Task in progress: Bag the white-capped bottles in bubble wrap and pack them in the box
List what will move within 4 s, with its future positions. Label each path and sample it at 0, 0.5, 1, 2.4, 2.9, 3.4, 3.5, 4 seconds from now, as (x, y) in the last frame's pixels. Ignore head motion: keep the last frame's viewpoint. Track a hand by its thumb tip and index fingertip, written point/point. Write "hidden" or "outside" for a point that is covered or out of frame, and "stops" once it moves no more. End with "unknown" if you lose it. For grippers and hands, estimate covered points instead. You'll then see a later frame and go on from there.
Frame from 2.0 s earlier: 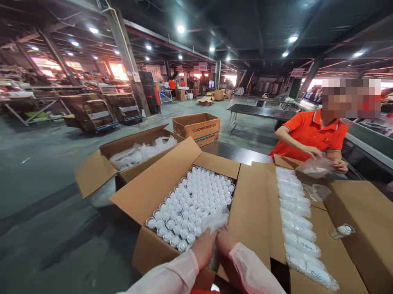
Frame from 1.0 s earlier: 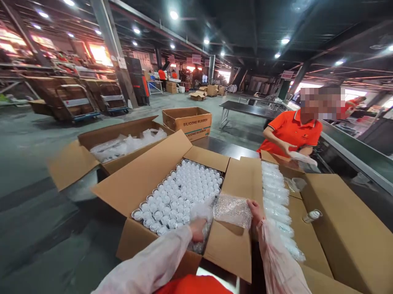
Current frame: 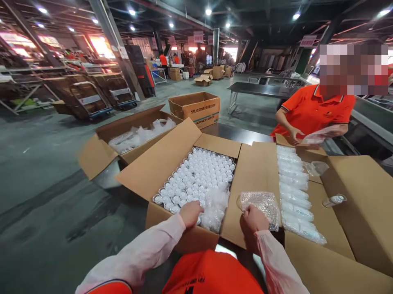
clear bubble wrap bag: (260, 208) (260, 209) (261, 215) (243, 209) (236, 215) (243, 215) (245, 215) (250, 230)
white-capped bottle: hidden (195, 210) (242, 215) (237, 208) (240, 225) (246, 227) (246, 231) (251, 236)
left hand: (196, 215)/(201, 213) (195, 213)/(195, 206) (237, 224)/(239, 218) unknown
right hand: (248, 210)/(247, 213) (251, 214)/(249, 217) (256, 213)/(251, 219) (231, 230)/(224, 222) (251, 238)/(242, 227) (257, 229)/(255, 232) (261, 226)/(257, 227) (265, 228)/(259, 230)

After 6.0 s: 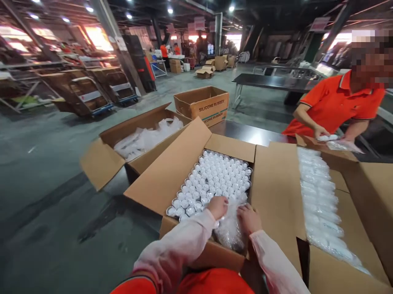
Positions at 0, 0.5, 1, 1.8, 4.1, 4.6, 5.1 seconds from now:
clear bubble wrap bag: (232, 216) (226, 195) (280, 206) (289, 232) (270, 244) (259, 245) (280, 270)
white-capped bottle: hidden hidden hidden (223, 214) (262, 240) (269, 268) (279, 274)
left hand: (226, 208)/(227, 204) (207, 188)/(205, 181) (211, 215)/(215, 212) (219, 217)/(218, 212) unknown
right hand: (238, 213)/(234, 213) (241, 205)/(232, 202) (300, 203)/(291, 201) (280, 258)/(280, 247) (251, 259)/(245, 256) (278, 256)/(271, 258) (290, 274)/(279, 261)

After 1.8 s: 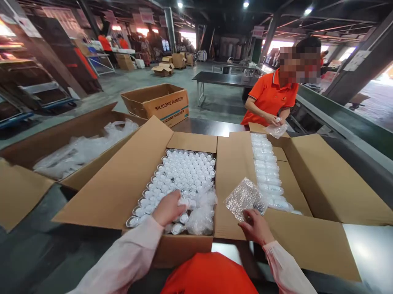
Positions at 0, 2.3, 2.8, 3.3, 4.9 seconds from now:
clear bubble wrap bag: (246, 200) (225, 212) (214, 214) (226, 227) (286, 211)
white-capped bottle: (185, 203) (219, 211) (222, 229) (226, 230) (286, 211)
right hand: (242, 223)/(241, 215) (213, 231)/(208, 231) (231, 219)/(229, 224) (237, 229)/(232, 223) (283, 204)/(281, 201)

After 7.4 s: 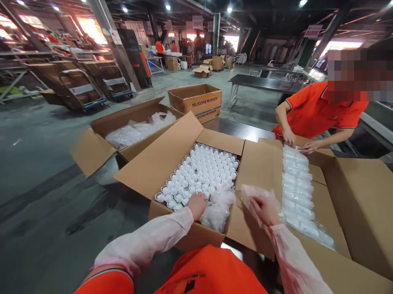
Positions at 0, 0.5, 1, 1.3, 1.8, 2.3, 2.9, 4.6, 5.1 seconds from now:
clear bubble wrap bag: (258, 201) (269, 218) (280, 219) (272, 213) (277, 208) (258, 203) (270, 205) hidden hidden
white-capped bottle: hidden (239, 207) (252, 213) (259, 217) (264, 208) (256, 202) (275, 223) hidden hidden
left hand: (203, 208)/(206, 208) (230, 220)/(234, 207) unknown
right hand: (251, 199)/(249, 201) (248, 213)/(247, 225) (256, 222)/(250, 214) (265, 228)/(259, 222) (255, 223)/(249, 214) (243, 227)/(237, 219) (262, 209)/(258, 215) unknown

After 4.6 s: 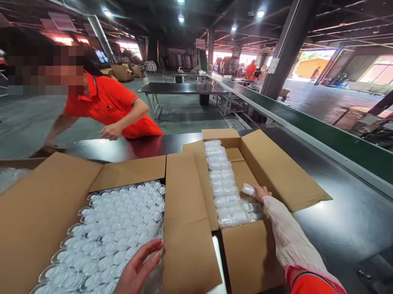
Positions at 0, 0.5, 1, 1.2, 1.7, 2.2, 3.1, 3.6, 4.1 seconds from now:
clear bubble wrap bag: hidden hidden hidden (121, 288) outside (164, 197) (180, 223) (189, 236) (158, 255)
left hand: (158, 253)/(162, 243) (114, 271)/(118, 273) outside outside outside outside (148, 291)/(158, 269) unknown

